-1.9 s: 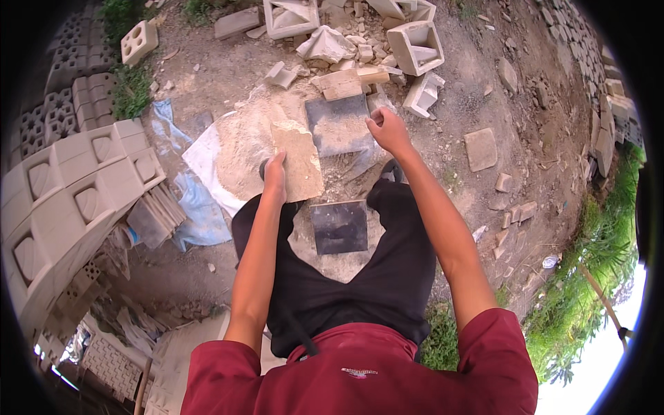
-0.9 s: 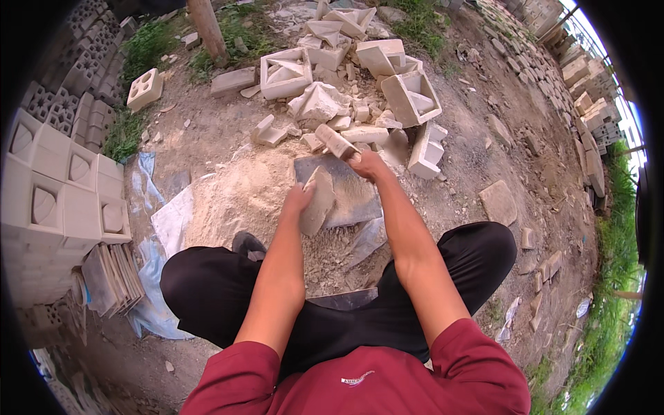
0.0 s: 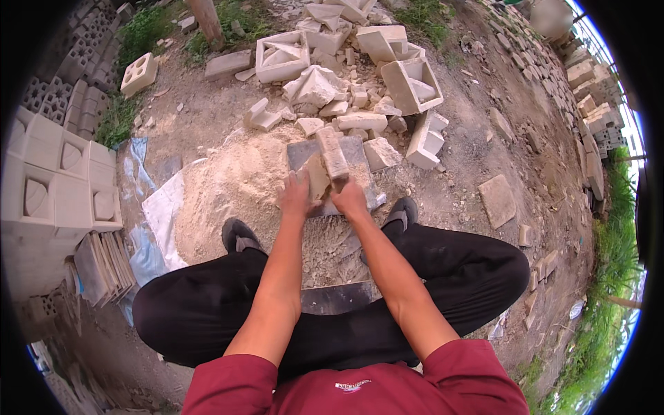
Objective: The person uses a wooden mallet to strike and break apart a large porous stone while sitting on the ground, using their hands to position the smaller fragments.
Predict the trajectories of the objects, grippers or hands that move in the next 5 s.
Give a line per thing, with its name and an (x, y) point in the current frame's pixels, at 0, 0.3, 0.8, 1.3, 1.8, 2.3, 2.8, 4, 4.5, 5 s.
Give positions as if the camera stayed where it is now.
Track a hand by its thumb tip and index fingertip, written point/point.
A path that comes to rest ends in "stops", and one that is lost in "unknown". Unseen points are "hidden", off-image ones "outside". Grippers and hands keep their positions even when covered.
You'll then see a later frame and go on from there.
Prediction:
wooden mallet: (332, 156) (346, 130) (331, 147) (322, 160) (329, 153) (324, 145) (324, 140) (328, 134) (320, 162) (325, 158)
large flat porous stone: (315, 176) (314, 178) (313, 177) (311, 177) (312, 175) (308, 175) (307, 179) (297, 180) stops
right hand: (334, 187)/(347, 178) (338, 168)/(353, 159) (335, 187)/(349, 179) (332, 192)/(348, 181) (336, 188)/(348, 179) (333, 181)/(345, 172) (331, 179)/(343, 168) (325, 167)/(339, 162) (330, 186)/(343, 179) (337, 189)/(348, 186)

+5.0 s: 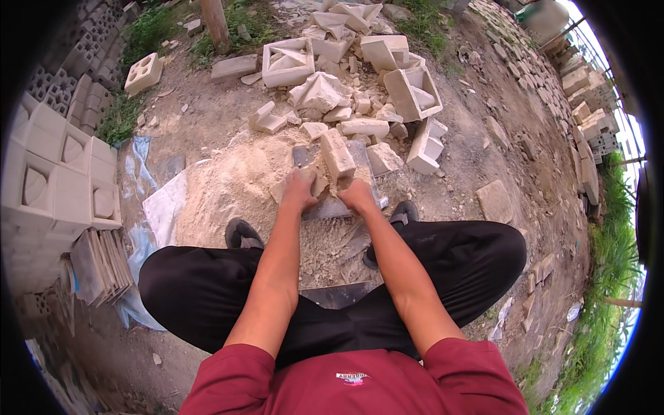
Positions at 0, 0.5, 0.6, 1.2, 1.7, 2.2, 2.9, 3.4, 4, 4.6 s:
wooden mallet: (337, 156) (345, 146) (352, 133) (354, 158) (352, 137) (343, 150) (341, 164) (332, 158) (339, 131) (349, 162)
large flat porous stone: (299, 182) (295, 185) (292, 187) (285, 197) (284, 200) (277, 201) stops
left hand: (314, 202)/(314, 170) (314, 199)/(312, 170) (313, 200)/(313, 171) (326, 194)/(315, 165) (322, 192)/(311, 165) (318, 192)/(300, 162) (320, 191)/(294, 163) stops
right hand: (340, 191)/(350, 189) (340, 180)/(350, 184) (343, 172)/(353, 174) (354, 193)/(362, 196) (346, 172)/(352, 176) (335, 187)/(348, 184) (339, 192)/(349, 191) (333, 191)/(344, 193) (331, 173)/(341, 171) (348, 190)/(357, 191)

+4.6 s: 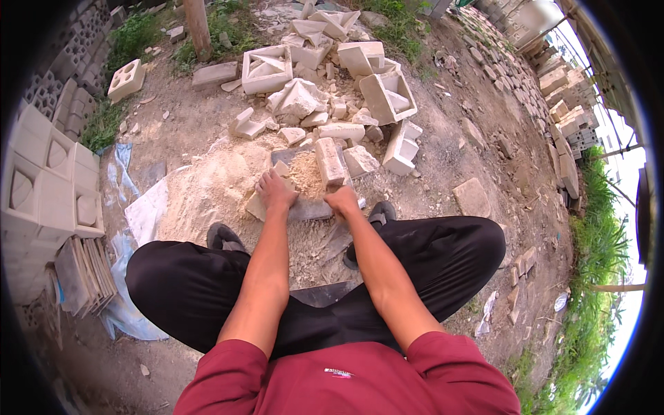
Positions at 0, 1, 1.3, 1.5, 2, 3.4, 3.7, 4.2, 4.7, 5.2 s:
wooden mallet: (330, 164) (331, 160) (328, 161) (328, 165) (338, 163) (318, 160) (332, 162) (329, 168) (317, 162) (347, 146)
small stone fragment: (281, 168) (287, 166) (287, 166) (284, 166) (293, 166) (270, 167) (292, 159) (283, 162) (287, 167) (294, 172)
left hand: (297, 191)/(272, 168) (293, 189)/(271, 171) (277, 184)/(263, 166) (291, 179)/(288, 164) (305, 175)/(299, 160) (283, 173)/(266, 159) (291, 170)/(273, 156) (293, 169)/(274, 155) (296, 172)/(280, 159) (303, 176)/(285, 163)
right hand: (329, 190)/(338, 192) (322, 194)/(334, 196) (323, 196)/(334, 200) (326, 200)/(337, 200) (331, 194)/(338, 201) (317, 191)/(325, 193) (324, 195)/(333, 193) (325, 195)/(334, 198) (319, 192)/(328, 194) (334, 179)/(342, 185)

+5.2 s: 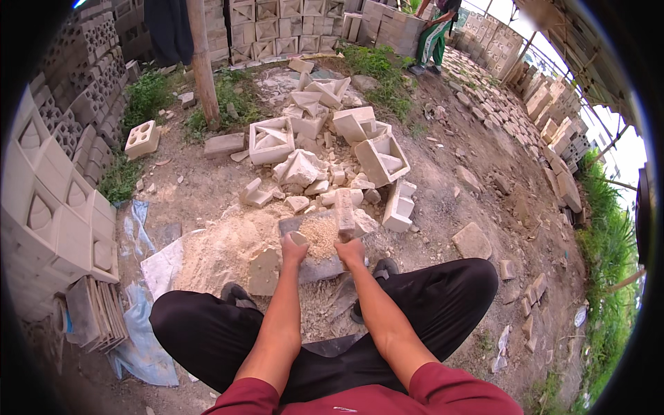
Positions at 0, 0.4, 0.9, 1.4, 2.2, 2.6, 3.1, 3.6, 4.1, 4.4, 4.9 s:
wooden mallet: (344, 212) (329, 231) (353, 200) (297, 227) (344, 225) (325, 224) (331, 231) (337, 234) (341, 229) (342, 226) (337, 230)
small stone fragment: (298, 239) (295, 237) (285, 230) (271, 232) (305, 242) (306, 244) (313, 245) (315, 246) (309, 243) (299, 241) (297, 241)
left hand: (307, 242)/(290, 231) (300, 232)/(291, 233) (278, 229)/(273, 231) (270, 228)/(264, 233) (309, 242)/(299, 237) (309, 245)/(303, 247) (310, 245)/(304, 248) (313, 245)/(307, 246) (315, 251)/(307, 236) (309, 246)/(299, 235) (307, 235)/(301, 235)
right hand: (335, 243)/(343, 248) (322, 262)/(332, 260) (332, 233)/(338, 240) (303, 258)/(310, 260) (335, 257)/(342, 260) (324, 254)/(331, 255) (326, 257)/(332, 259) (327, 261)/(334, 264) (331, 257)/(338, 265) (329, 252)/(336, 260) (334, 258)/(341, 263)

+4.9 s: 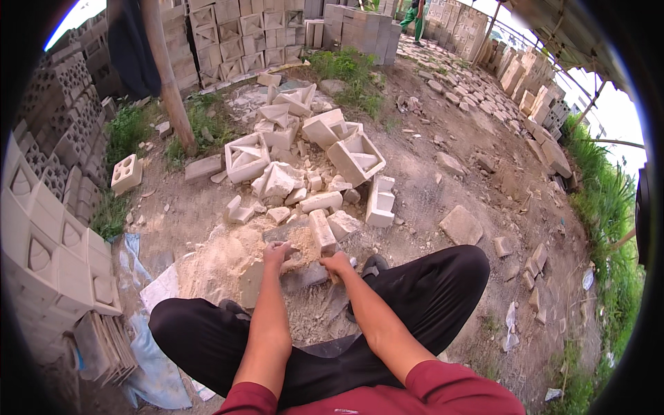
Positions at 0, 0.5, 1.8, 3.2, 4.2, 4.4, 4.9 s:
wooden mallet: (323, 232) (328, 231) (305, 226) (328, 229) (324, 219) (325, 225) (317, 239)
small stone fragment: (284, 249) (302, 245) (254, 237) (305, 246) stops
left hand: (293, 242)/(287, 243) (303, 253)/(294, 244) (262, 235)/(248, 237) (304, 249)/(300, 249) stops
right hand: (323, 261)/(331, 265) (325, 261)/(332, 268) (301, 258)/(307, 263) (326, 256)/(335, 260) (317, 249)/(325, 253) (315, 253)/(324, 253) (318, 263)/(328, 262)

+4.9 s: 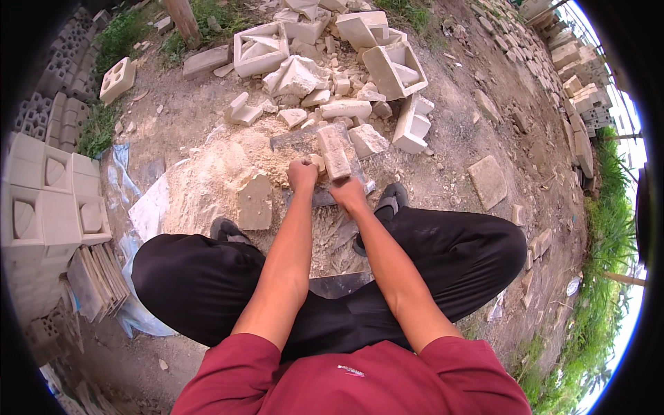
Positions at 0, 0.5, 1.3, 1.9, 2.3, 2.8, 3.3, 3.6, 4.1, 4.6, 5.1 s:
wooden mallet: (334, 154) (337, 150) (338, 154) (341, 141) (333, 147) (347, 137) (346, 121) (351, 141) (345, 135) (346, 120) (353, 119)
right hand: (331, 182)/(342, 181) (333, 184)/(344, 180) (337, 184)/(348, 181) (335, 175)/(345, 178) (334, 181)/(344, 179) (341, 171)/(346, 176) (332, 161)/(339, 161) (346, 174)/(354, 175) (336, 172)/(345, 171) (334, 159)/(341, 164) (336, 161)/(341, 162)

